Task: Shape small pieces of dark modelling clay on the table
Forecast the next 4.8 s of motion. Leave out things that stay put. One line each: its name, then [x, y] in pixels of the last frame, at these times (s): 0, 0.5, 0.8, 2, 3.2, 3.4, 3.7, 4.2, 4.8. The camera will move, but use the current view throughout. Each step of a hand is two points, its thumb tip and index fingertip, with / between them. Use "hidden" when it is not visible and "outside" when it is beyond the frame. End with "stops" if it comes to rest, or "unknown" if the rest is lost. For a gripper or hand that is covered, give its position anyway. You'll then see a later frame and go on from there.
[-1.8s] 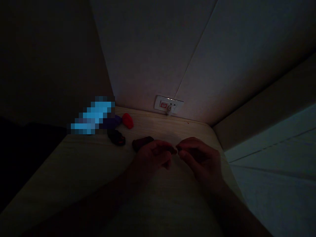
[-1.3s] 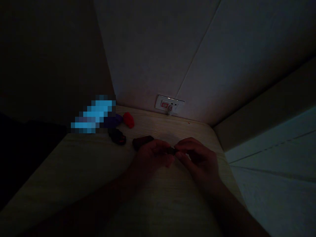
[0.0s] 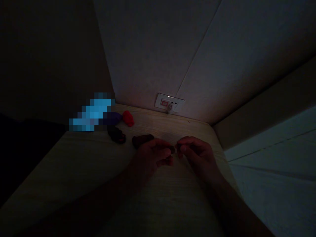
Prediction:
right hand: [180, 146]/[178, 144] [177, 150]/[176, 147] [177, 150]/[177, 146] [177, 151]/[175, 147] [177, 151]/[178, 148] [178, 151]/[178, 145] [177, 154]/[176, 145] [178, 150]/[179, 147] [185, 145]/[180, 144]

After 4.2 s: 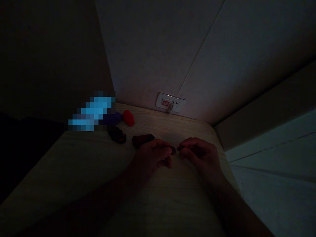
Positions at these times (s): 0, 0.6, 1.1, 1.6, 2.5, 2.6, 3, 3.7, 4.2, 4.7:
tiny dark clay bit: [180, 148] [185, 147] [181, 152] [183, 154] [186, 145] [187, 143] [184, 145] [183, 144] [180, 146] [177, 149]
right hand: [179, 151]/[180, 147] [186, 146]/[181, 145] [184, 154]/[184, 148] [183, 157]/[185, 149] [187, 145]/[184, 142] [189, 141]/[184, 142] [186, 143]/[181, 144] [185, 143]/[182, 144] [181, 147]/[180, 143] [177, 152]/[179, 148]

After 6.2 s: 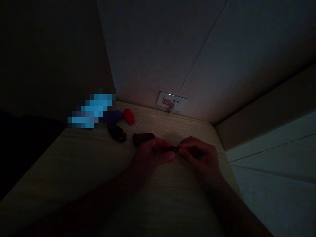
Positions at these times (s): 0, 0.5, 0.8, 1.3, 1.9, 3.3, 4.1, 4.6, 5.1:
large dark brown clay lump: [143, 139] [143, 139] [143, 139] [143, 139] [143, 139] [143, 139] [143, 139] [144, 141] [152, 149]
left hand: [176, 154]/[169, 147] [176, 154]/[170, 147] [176, 154]/[169, 148] [176, 155]/[170, 148] [176, 154]/[169, 148] [178, 151]/[167, 148] [153, 127]/[151, 131] [149, 145]/[151, 134] [156, 152]/[159, 142]
right hand: [178, 151]/[180, 149] [178, 152]/[179, 149] [177, 151]/[179, 149] [177, 152]/[179, 150] [177, 151]/[179, 150] [175, 159]/[176, 140] [169, 153]/[169, 139] [168, 153]/[166, 141] [171, 150]/[170, 139]

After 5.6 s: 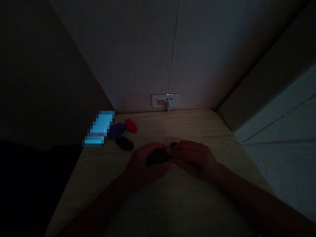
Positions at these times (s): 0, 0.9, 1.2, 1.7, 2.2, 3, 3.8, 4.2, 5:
small dark clay piece: [174, 145] [174, 145] [174, 145] [174, 145] [174, 145] [174, 145] [174, 145] [174, 144] [169, 140]
large dark brown clay lump: [157, 157] [155, 158] [158, 161] [157, 161] [150, 150] [148, 147] [138, 144] stops
tiny dark clay bit: hidden hidden hidden hidden [172, 163] [184, 136] [182, 132] [181, 128] [176, 137]
left hand: [167, 162]/[168, 150] [162, 160]/[165, 150] [164, 160]/[167, 153] [163, 160]/[167, 153] [157, 151]/[157, 143] [152, 146]/[154, 138] [174, 150]/[170, 142] [173, 146]/[174, 143] [168, 144]/[167, 138]
right hand: [172, 162]/[166, 157] [168, 160]/[166, 156] [171, 159]/[170, 159] [168, 160]/[167, 158] [171, 162]/[172, 163] [183, 130]/[184, 131] [182, 129]/[184, 130] [183, 127]/[181, 125] [177, 141]/[181, 136]

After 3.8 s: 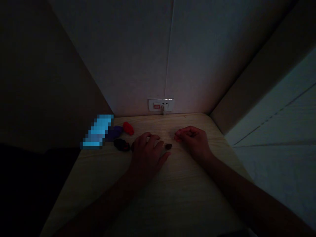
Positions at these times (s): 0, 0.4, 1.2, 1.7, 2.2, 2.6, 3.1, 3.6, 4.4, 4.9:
small dark clay piece: [168, 146] [169, 146] [163, 141] stops
tiny dark clay bit: [176, 134] [176, 131] [170, 139] [172, 141] [171, 147] [171, 140] [169, 147] [171, 142] [170, 139] [169, 142]
left hand: [168, 151]/[165, 144] [168, 148]/[169, 145] [162, 145]/[161, 139] stops
right hand: [176, 132]/[179, 133] [177, 130]/[175, 128] [171, 143]/[175, 138] [172, 140]/[171, 144] [168, 150]/[172, 145] [171, 140]/[170, 142] [168, 149]/[169, 146] [171, 140]/[169, 147] [170, 141]/[171, 143] [170, 146]/[167, 138]

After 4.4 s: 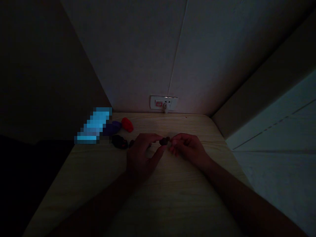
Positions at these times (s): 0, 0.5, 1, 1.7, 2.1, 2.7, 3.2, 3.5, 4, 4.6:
small dark clay piece: [164, 141] [164, 141] [163, 141] [166, 144] [167, 145] [167, 145] [166, 145] [168, 146] [168, 150] [167, 152]
tiny dark clay bit: [171, 140] [170, 143] [172, 141] [174, 138] [176, 139] [174, 140] [175, 136] [175, 139] [177, 132] [177, 132]
left hand: [163, 145]/[161, 140] [162, 145]/[161, 140] [162, 146]/[161, 140] [164, 147]/[165, 142] [165, 148]/[165, 143] [165, 148]/[165, 143] [165, 148]/[166, 143] [167, 150]/[168, 145] [168, 153]/[168, 150] [166, 153]/[166, 151]
right hand: [171, 142]/[171, 144] [170, 147]/[168, 139] [173, 143]/[168, 141] [174, 139]/[170, 137] [175, 136]/[175, 140] [171, 143]/[175, 140] [175, 135]/[171, 135] [172, 142]/[176, 140] [177, 132]/[176, 134] [179, 131]/[176, 133]

